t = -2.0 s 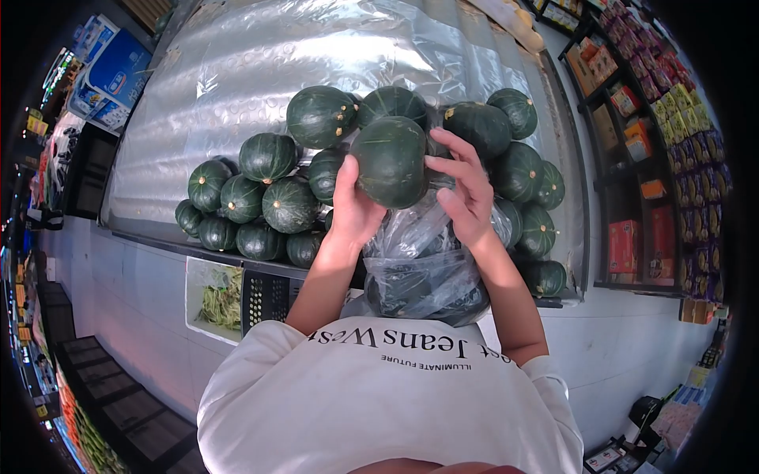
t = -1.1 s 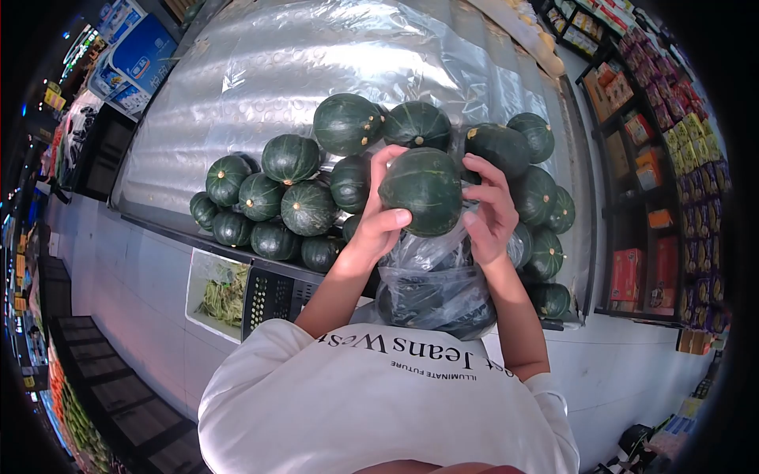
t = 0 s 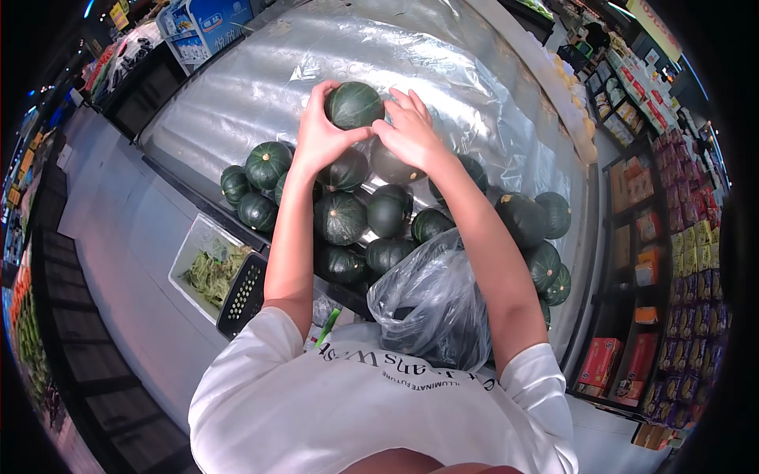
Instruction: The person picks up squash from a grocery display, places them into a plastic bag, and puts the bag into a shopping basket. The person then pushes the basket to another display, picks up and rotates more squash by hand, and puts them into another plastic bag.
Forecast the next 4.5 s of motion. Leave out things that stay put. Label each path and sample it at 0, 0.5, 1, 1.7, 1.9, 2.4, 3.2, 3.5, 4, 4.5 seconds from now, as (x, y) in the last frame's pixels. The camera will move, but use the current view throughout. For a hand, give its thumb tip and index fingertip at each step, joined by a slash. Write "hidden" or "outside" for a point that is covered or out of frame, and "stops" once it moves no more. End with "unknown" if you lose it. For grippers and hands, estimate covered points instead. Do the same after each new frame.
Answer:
dark green squash: (355, 107) (359, 122) stops
dark green squash: hidden hidden hidden hidden hidden (422, 330) (419, 342) (422, 344) (477, 306) (502, 245)
clear plastic bag of squash: (432, 299) (432, 299) (445, 315) (447, 291) (446, 292) (444, 295) (444, 301) (448, 301) (446, 341) (465, 320)
left hand: (372, 129)/(337, 84) (366, 138)/(343, 103) (441, 281)/(453, 265) (427, 320)/(420, 311) (424, 312)/(414, 311) (407, 345)/(431, 311) (401, 356)/(418, 328) (405, 354)/(424, 332) (461, 317)/(479, 275) (491, 256)/(493, 216)
right hand: (373, 124)/(384, 107) (379, 129)/(388, 118) (462, 262)/(450, 238) (449, 333)/(463, 337) (446, 343)/(460, 349) (437, 353)/(440, 328) (423, 357)/(433, 332) (420, 358)/(434, 328) (459, 328)/(492, 297) (500, 271)/(519, 245)

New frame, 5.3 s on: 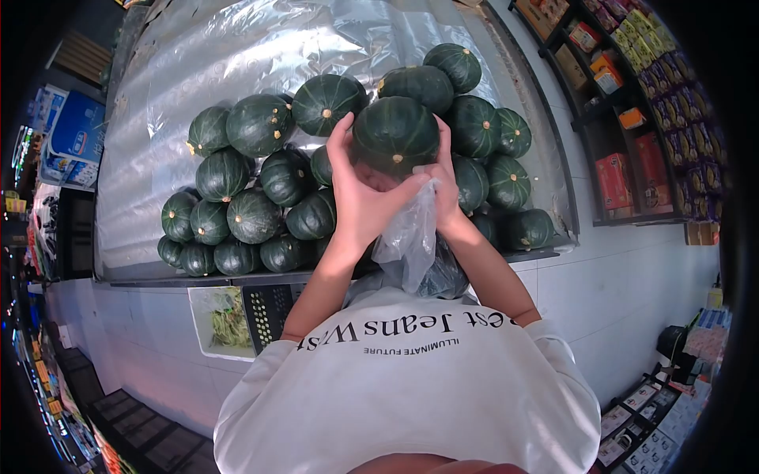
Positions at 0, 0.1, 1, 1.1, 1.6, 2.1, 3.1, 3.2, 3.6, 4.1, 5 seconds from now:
dark green squash: (395, 136) (397, 135) (402, 139) (401, 138) (388, 147) (371, 160) (381, 152) (379, 152) (369, 154) (373, 157) (380, 175)
clear plastic bag of squash: (415, 243) (415, 243) (414, 247) (415, 247) (410, 248) (412, 250) (412, 251) (408, 257) stops
left hand: (417, 176)/(352, 116) (421, 178)/(354, 115) (415, 183)/(358, 118) (412, 182)/(356, 118) (424, 189)/(343, 119) (398, 181)/(320, 142) (402, 181)/(330, 127) (402, 182)/(326, 129) (391, 177)/(319, 137) (401, 183)/(327, 145) (421, 208)/(331, 161)
right hand: (420, 167)/(418, 113) (422, 166)/(420, 114) (424, 169)/(426, 119) (416, 172)/(429, 117) (400, 192)/(423, 121) (429, 174)/(389, 124) (413, 183)/(419, 116) (422, 175)/(416, 115) (415, 180)/(417, 114) (406, 218)/(395, 149) (433, 189)/(417, 110)

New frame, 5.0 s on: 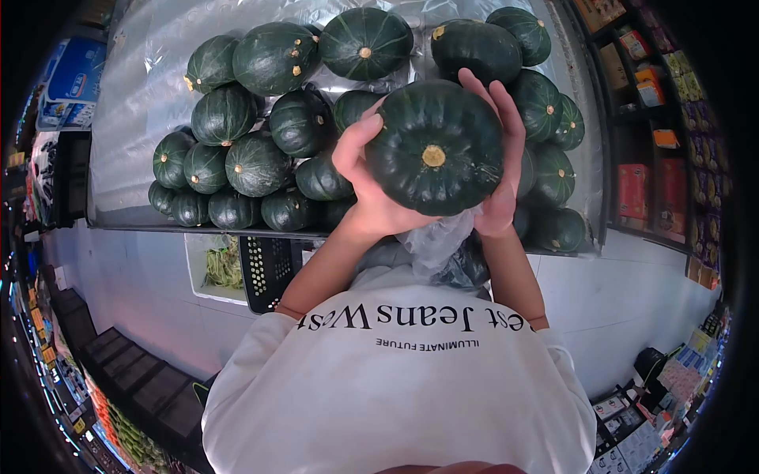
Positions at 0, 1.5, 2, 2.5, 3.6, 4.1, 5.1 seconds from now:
dark green squash: (434, 147) (441, 147) (446, 145) (431, 148) (470, 122) (456, 125) outside
left hand: (470, 194)/(373, 118) (475, 189)/(401, 128) (471, 189)/(382, 116) (470, 220)/(371, 86) (448, 177)/(410, 97) (460, 178)/(399, 88) (380, 15)/outside
right hand: (508, 189)/(493, 75) (516, 185)/(484, 82) (511, 178)/(490, 84) (445, 226)/(479, 98) (502, 138)/(469, 107) (483, 135)/(457, 105) outside

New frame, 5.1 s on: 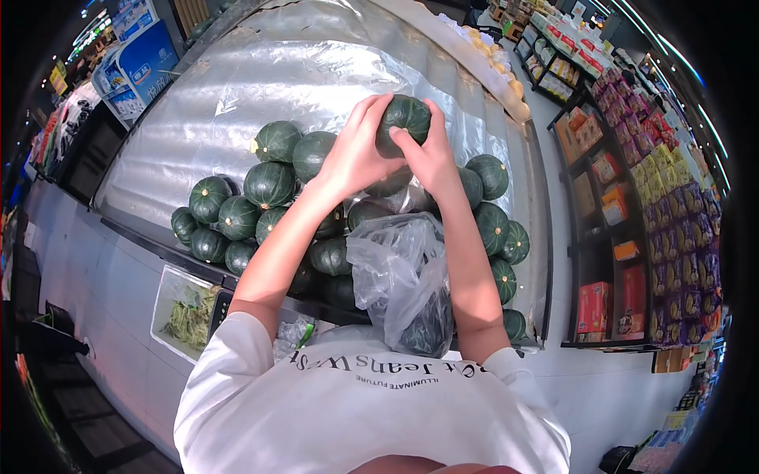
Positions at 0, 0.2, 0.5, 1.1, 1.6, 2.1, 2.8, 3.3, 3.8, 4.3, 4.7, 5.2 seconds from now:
dark green squash: (403, 123) (409, 118) (426, 118) (415, 119) (407, 124) (412, 129) stops
clear plastic bag of squash: (403, 282) (403, 282) (403, 282) (403, 282) (403, 282) (403, 282) (409, 296) (410, 292) (423, 303) (427, 312) (429, 312) (417, 297)
left hand: (402, 156)/(391, 94) (409, 146)/(400, 91) (419, 140)/(423, 95) (407, 139)/(399, 97) (405, 142)/(394, 102) (358, 118)/(386, 106) (398, 300)/(403, 292) (405, 327)/(410, 315) (422, 337)/(419, 326) (415, 361)/(412, 341) (419, 364)/(420, 338) (418, 359)/(430, 315)
right hand: (393, 131)/(426, 104) (396, 127)/(431, 101) (411, 130)/(449, 103) (400, 133)/(427, 104) (401, 132)/(428, 111) (375, 128)/(381, 85) (414, 299)/(406, 272) (424, 325)/(427, 308) (439, 353)/(436, 315) (434, 364)/(434, 328) (438, 361)/(439, 324) (442, 353)/(438, 318)

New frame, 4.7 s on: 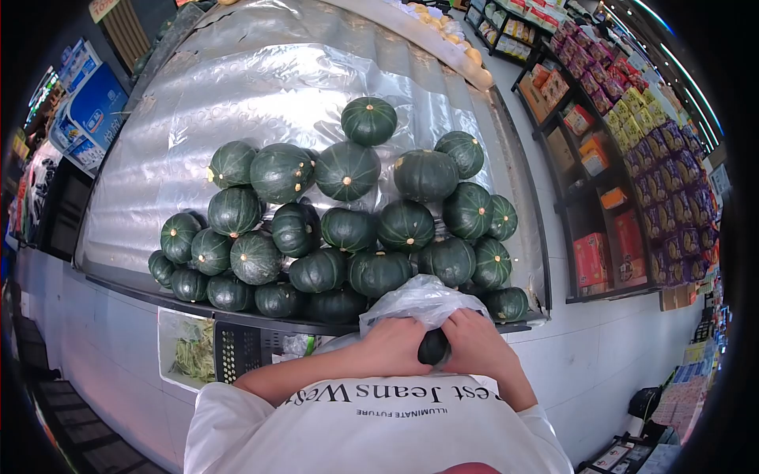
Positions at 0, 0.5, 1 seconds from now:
dark green squash: (434, 346) (422, 338) (419, 336)
clear plastic bag of squash: (425, 308) (407, 296) (407, 300)
left hand: (425, 366)/(421, 338) (422, 363)/(425, 315) (419, 364)/(418, 317)

